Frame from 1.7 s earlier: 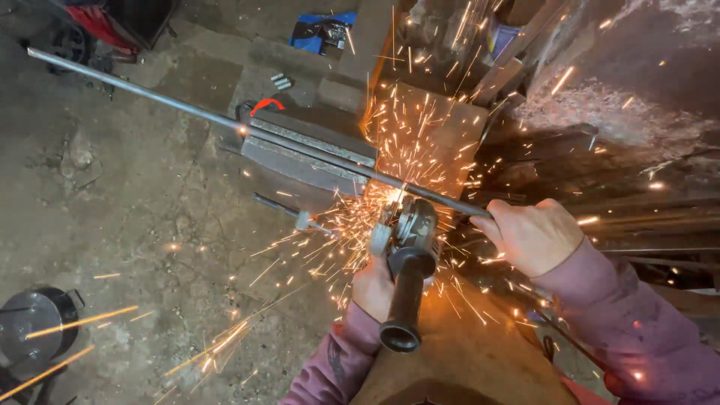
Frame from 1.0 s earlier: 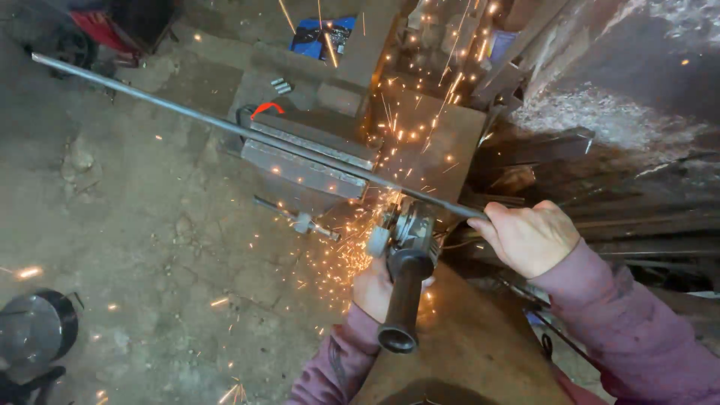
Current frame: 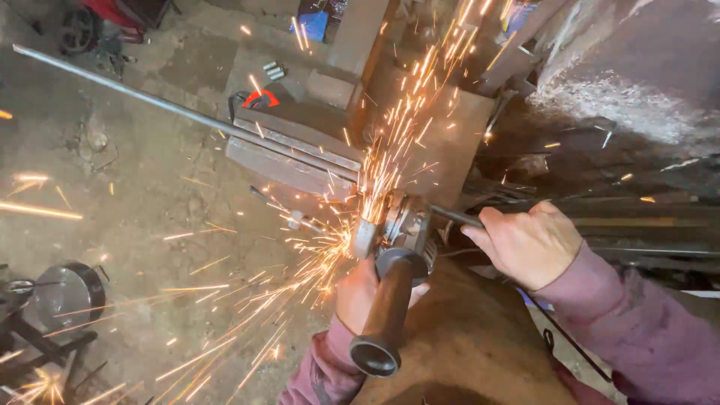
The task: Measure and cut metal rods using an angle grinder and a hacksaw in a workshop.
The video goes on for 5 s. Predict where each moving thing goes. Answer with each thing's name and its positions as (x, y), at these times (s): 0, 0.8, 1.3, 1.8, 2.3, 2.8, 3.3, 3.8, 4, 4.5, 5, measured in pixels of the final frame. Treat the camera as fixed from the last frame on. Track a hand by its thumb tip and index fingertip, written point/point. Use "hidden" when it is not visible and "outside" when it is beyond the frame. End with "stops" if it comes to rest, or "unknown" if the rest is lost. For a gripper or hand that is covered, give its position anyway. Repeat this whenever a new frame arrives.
orange and black angle grinder: (398, 247) (401, 244) (402, 242) (399, 245) (400, 246) (404, 243) (401, 251) (406, 243) (403, 245) (410, 236) (409, 234)
left hand: (425, 286)/(397, 260) (429, 281)/(396, 249) (428, 281)/(385, 238) (424, 286)/(386, 249) (421, 281)/(382, 260) (424, 272)/(385, 234) (416, 280)/(382, 250) (406, 270)/(381, 232) (406, 269)/(381, 228) (414, 262)/(389, 244) (422, 263)/(388, 242)
right hand: (467, 235)/(496, 235) (468, 236)/(497, 235) (469, 235)/(501, 236) (470, 231)/(500, 232) (470, 232)/(495, 230) (469, 231)/(492, 231) (470, 231)/(492, 230) (472, 229)/(492, 228) (473, 229)/(493, 228) (475, 223)/(496, 222) (482, 211)/(508, 212)

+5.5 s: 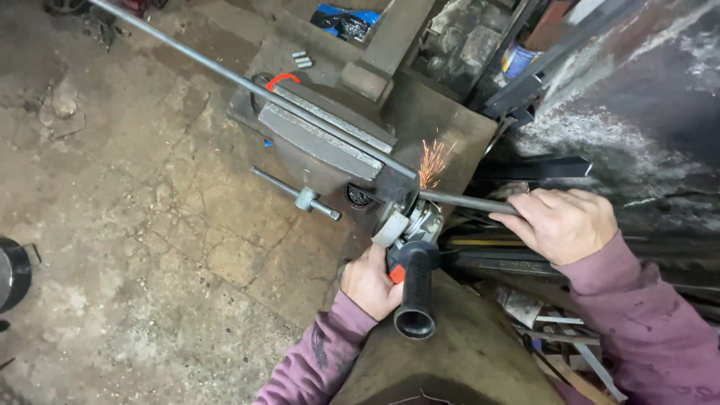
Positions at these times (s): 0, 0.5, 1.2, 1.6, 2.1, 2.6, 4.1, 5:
orange and black angle grinder: (413, 244) (410, 266) (398, 278) (396, 276) (406, 266) (405, 262) (462, 148) (433, 144)
short metal rod piece: (495, 206) (503, 232) (493, 243) (490, 244) (484, 246) (519, 214) (553, 187) (231, 183)
left hand: (418, 272)/(388, 246) (409, 298)/(379, 272) (398, 311)/(373, 278) (395, 306)/(375, 272) (404, 295)/(387, 259) (412, 303)/(404, 259) (449, 181)/(425, 150) (228, 227)/(232, 224)
right hand: (496, 216)/(517, 206) (505, 237)/(518, 225) (492, 249)/(509, 237) (486, 249)/(495, 236) (478, 254)/(490, 249) (528, 222)/(512, 249) (538, 194)/(517, 184) (272, 257)/(278, 235)

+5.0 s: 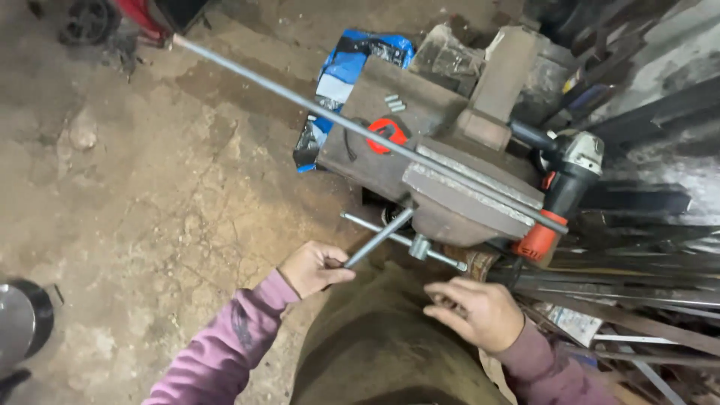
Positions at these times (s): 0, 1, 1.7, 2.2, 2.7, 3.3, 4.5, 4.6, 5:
long metal rod: (371, 135) (371, 135) (372, 168) (369, 185) (393, 176) (486, 204) stops
short metal rod piece: (378, 239) (414, 120) stops
steel vise handle: (405, 242) (405, 242) (404, 279) (409, 269) (387, 228) (374, 222) (352, 243) (357, 232) (360, 224)
left hand: (350, 277)/(350, 273) (333, 179)/(338, 163) (253, 110)/(247, 103) (253, 112)/(252, 102) (277, 118)/(269, 112) (378, 148)/(356, 147) (344, 95)/(348, 93) (332, 93)/(333, 88) (358, 151)/(390, 126)
right hand: (430, 315)/(431, 290) (339, 247)/(351, 216) (435, 262)/(436, 261) (468, 276)/(459, 265) (367, 204)/(374, 231) (314, 217)/(335, 216) (320, 223)/(330, 220) (306, 224)/(318, 217) (302, 232)/(296, 242)

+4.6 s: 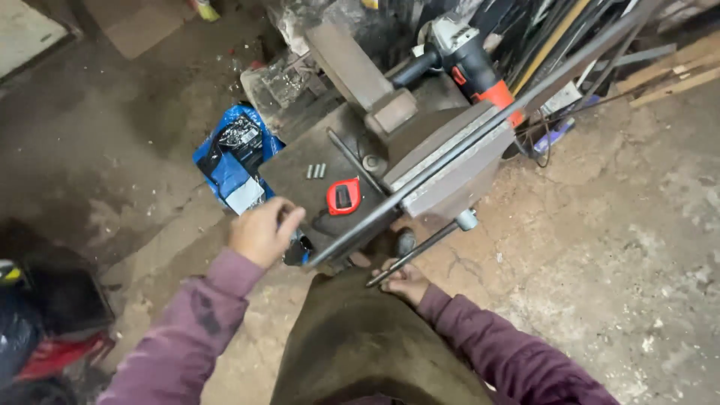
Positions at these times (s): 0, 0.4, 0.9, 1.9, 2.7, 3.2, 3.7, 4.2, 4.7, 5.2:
red tape measure: (343, 197) (348, 197) (346, 247) (627, 159) (476, 155) (444, 226) (525, 117) (522, 107) (506, 115) (476, 146)
hacksaw with yellow handle: hidden hidden hidden hidden hidden (500, 29) (611, 81) outside (699, 119) (627, 70)
left hand: (306, 221)/(296, 215) (357, 217)/(350, 177) (363, 264)/(342, 201) (628, 179)/(623, 126) (471, 172)/(445, 138) (445, 243)/(414, 211) (520, 135)/(503, 104) (517, 121)/(504, 100) (500, 135)/(489, 101) (471, 163)/(458, 141)
right hand: (389, 292)/(386, 277) (404, 304)/(404, 311) (426, 256)/(426, 232) (620, 171)/(598, 164) (491, 72)/(480, 49) (497, 65)/(493, 59) (605, 104)/(603, 98) outside outside/(684, 138) (657, 111)/(618, 144)

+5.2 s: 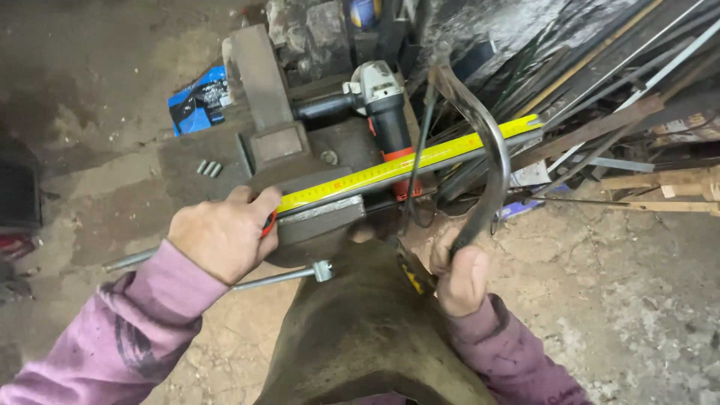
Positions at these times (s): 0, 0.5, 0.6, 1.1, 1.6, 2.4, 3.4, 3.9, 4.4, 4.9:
red tape measure: (268, 222) (266, 217) (267, 219) (268, 218) (268, 216) (268, 216) (267, 215) (147, 149) (183, 224) (208, 220)
hacksaw with yellow handle: (467, 197) (453, 188) (450, 189) (443, 185) (441, 189) (444, 191) (440, 191) (449, 197) (442, 202) (438, 208)
left hand: (275, 232)/(268, 207) (274, 233)/(269, 206) (273, 232)/(268, 208) (274, 229)/(270, 204) (273, 234)/(268, 207) (273, 232)/(267, 208) (274, 236)/(267, 211) (157, 158)/(116, 118) (190, 242)/(171, 207) (167, 290)/(164, 297)
right hand: (468, 250)/(442, 264) (457, 248)/(432, 262) (456, 248)/(431, 261) (450, 244)/(429, 261) (451, 246)/(429, 263) (453, 249)/(432, 265) (450, 248)/(429, 263) (454, 246)/(434, 262) (452, 243)/(432, 265) (448, 236)/(428, 261)

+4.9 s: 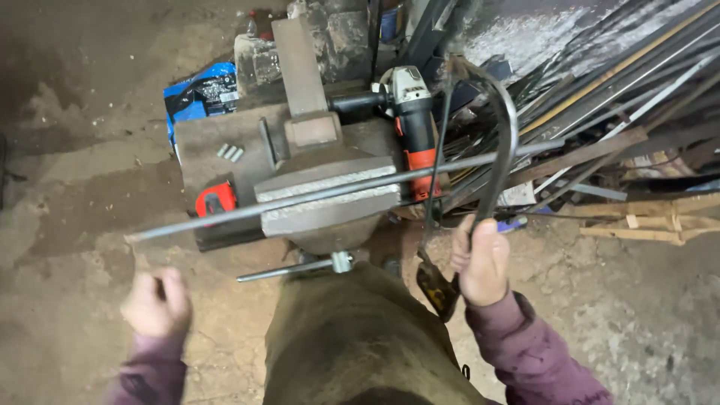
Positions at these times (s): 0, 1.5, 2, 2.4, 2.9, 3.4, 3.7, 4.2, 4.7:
hacksaw with yellow handle: (478, 197) (485, 217) (509, 208) (509, 199) (534, 214) (532, 248) (507, 244) (477, 138) (474, 112)
left hand: (178, 272)/(174, 279) (523, 353)/(510, 361) (536, 326)/(528, 342) (537, 321)/(526, 333) (526, 319)/(507, 324) (432, 368)/(419, 356) (429, 343)/(419, 336) (438, 308)/(425, 304) (437, 297)/(424, 295)
right hand: (489, 222)/(463, 249) (449, 170)/(451, 169) (448, 168)/(449, 167) (450, 166)/(452, 165) (556, 133)/(520, 162) (538, 275)/(536, 272) (503, 252)/(505, 251) (479, 167)/(483, 166) (466, 127)/(464, 126)

